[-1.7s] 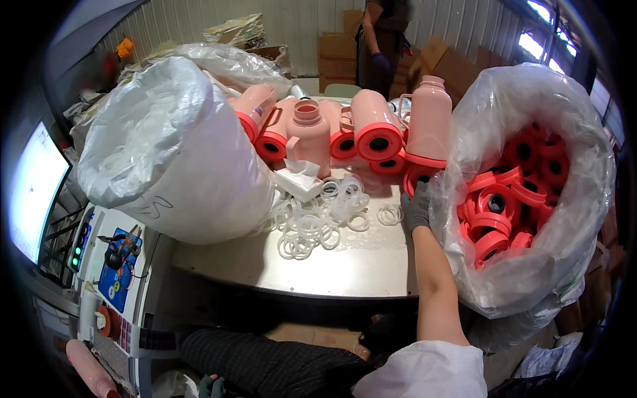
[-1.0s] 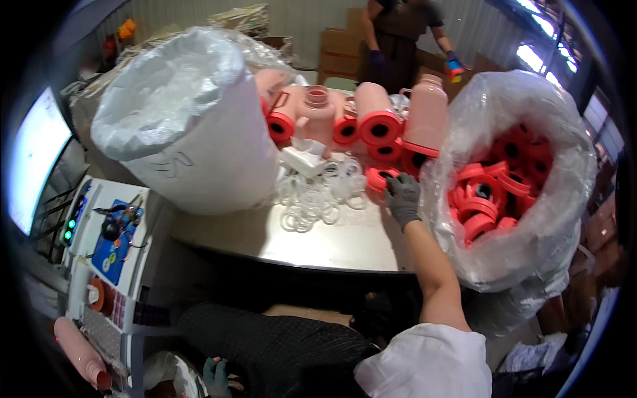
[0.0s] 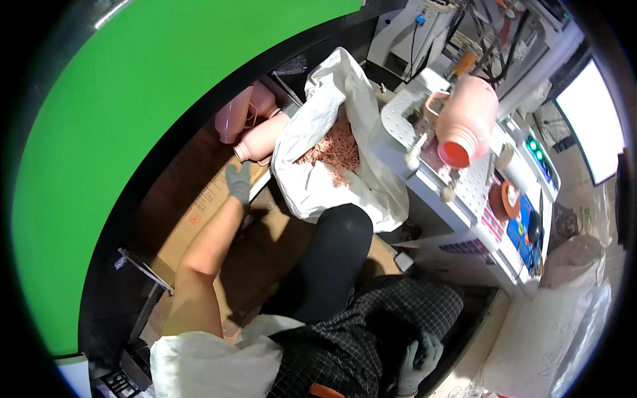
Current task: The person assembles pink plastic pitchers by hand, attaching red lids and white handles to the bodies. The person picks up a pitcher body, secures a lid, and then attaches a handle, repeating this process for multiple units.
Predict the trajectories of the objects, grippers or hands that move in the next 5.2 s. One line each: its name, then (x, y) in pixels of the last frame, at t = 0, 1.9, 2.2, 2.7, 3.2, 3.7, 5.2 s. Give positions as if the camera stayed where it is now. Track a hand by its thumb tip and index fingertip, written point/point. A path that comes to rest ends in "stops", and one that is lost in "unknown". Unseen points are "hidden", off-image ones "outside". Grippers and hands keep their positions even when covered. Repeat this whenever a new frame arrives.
pink pitcher body: (233, 114) (439, 308) (442, 394) (447, 359) (461, 347) (447, 362) (431, 381)
left hand: (244, 162)/(237, 163) (387, 308)/(413, 252) (383, 361)/(422, 344) (379, 377)/(415, 364) (389, 365)/(415, 338) (359, 351)/(398, 327) (389, 335)/(402, 328)
right hand: (415, 343)/(423, 335) (380, 326)/(431, 307) (398, 368)/(415, 354) (380, 370)/(382, 368) (461, 372)/(453, 371) (426, 317)/(439, 311) (401, 342)/(414, 328)

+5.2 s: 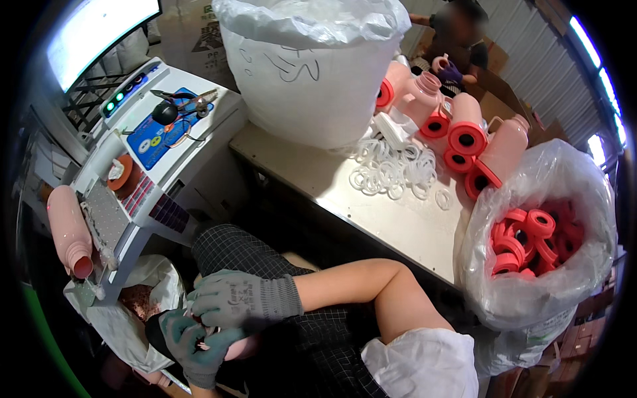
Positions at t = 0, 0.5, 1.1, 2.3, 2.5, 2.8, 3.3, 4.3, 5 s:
pink pitcher body: (227, 340) (219, 333) (218, 335) (211, 339) (215, 338) (218, 335) (227, 325) (215, 322) (254, 293)
white tissue pack: (394, 129) (394, 129) (394, 129) (394, 129) (394, 129) (394, 129) (395, 130) (137, 133) (141, 131)
left hand: (226, 333)/(207, 331) (228, 335)/(211, 335) (229, 340)/(213, 336) (193, 330)/(184, 318) (193, 328)/(180, 313) (196, 327)/(185, 322) (193, 315)/(181, 316) (236, 327)/(204, 301) (203, 323)/(202, 310)
right hand: (219, 336)/(203, 324) (232, 348)/(215, 330) (225, 340)/(208, 325) (216, 350)/(204, 331) (206, 344)/(199, 328) (221, 339)/(203, 321) (395, 141)/(403, 138) (152, 148)/(151, 134) (310, 278)/(299, 234)

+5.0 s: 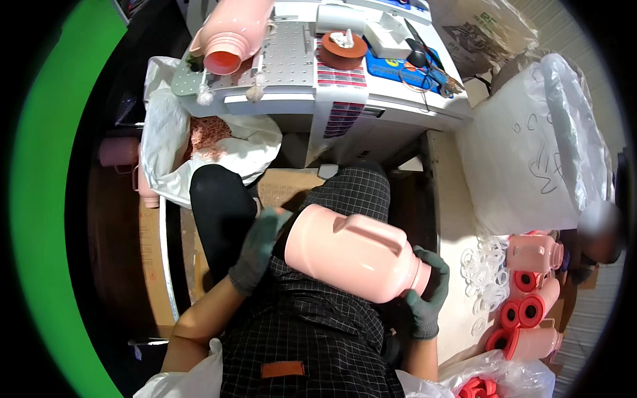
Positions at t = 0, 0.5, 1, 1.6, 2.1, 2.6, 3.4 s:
pink pitcher body: (353, 255) (357, 244) (346, 237) (411, 223) (411, 217) (394, 222) (408, 216)
small sticker label: hidden hidden hidden hidden hidden (375, 190) (411, 184)
left hand: (274, 224)/(284, 213) (292, 235)/(297, 218) (313, 148)/(306, 133) (334, 128)/(312, 102) (337, 111)/(331, 101) (359, 185)/(363, 183) (294, 153)/(274, 141)
right hand: (408, 294)/(426, 254) (379, 297)/(413, 257) (363, 298)/(398, 257) (392, 282)/(436, 260) (382, 277)/(431, 251) (377, 288)/(427, 255) (406, 279)/(443, 243)

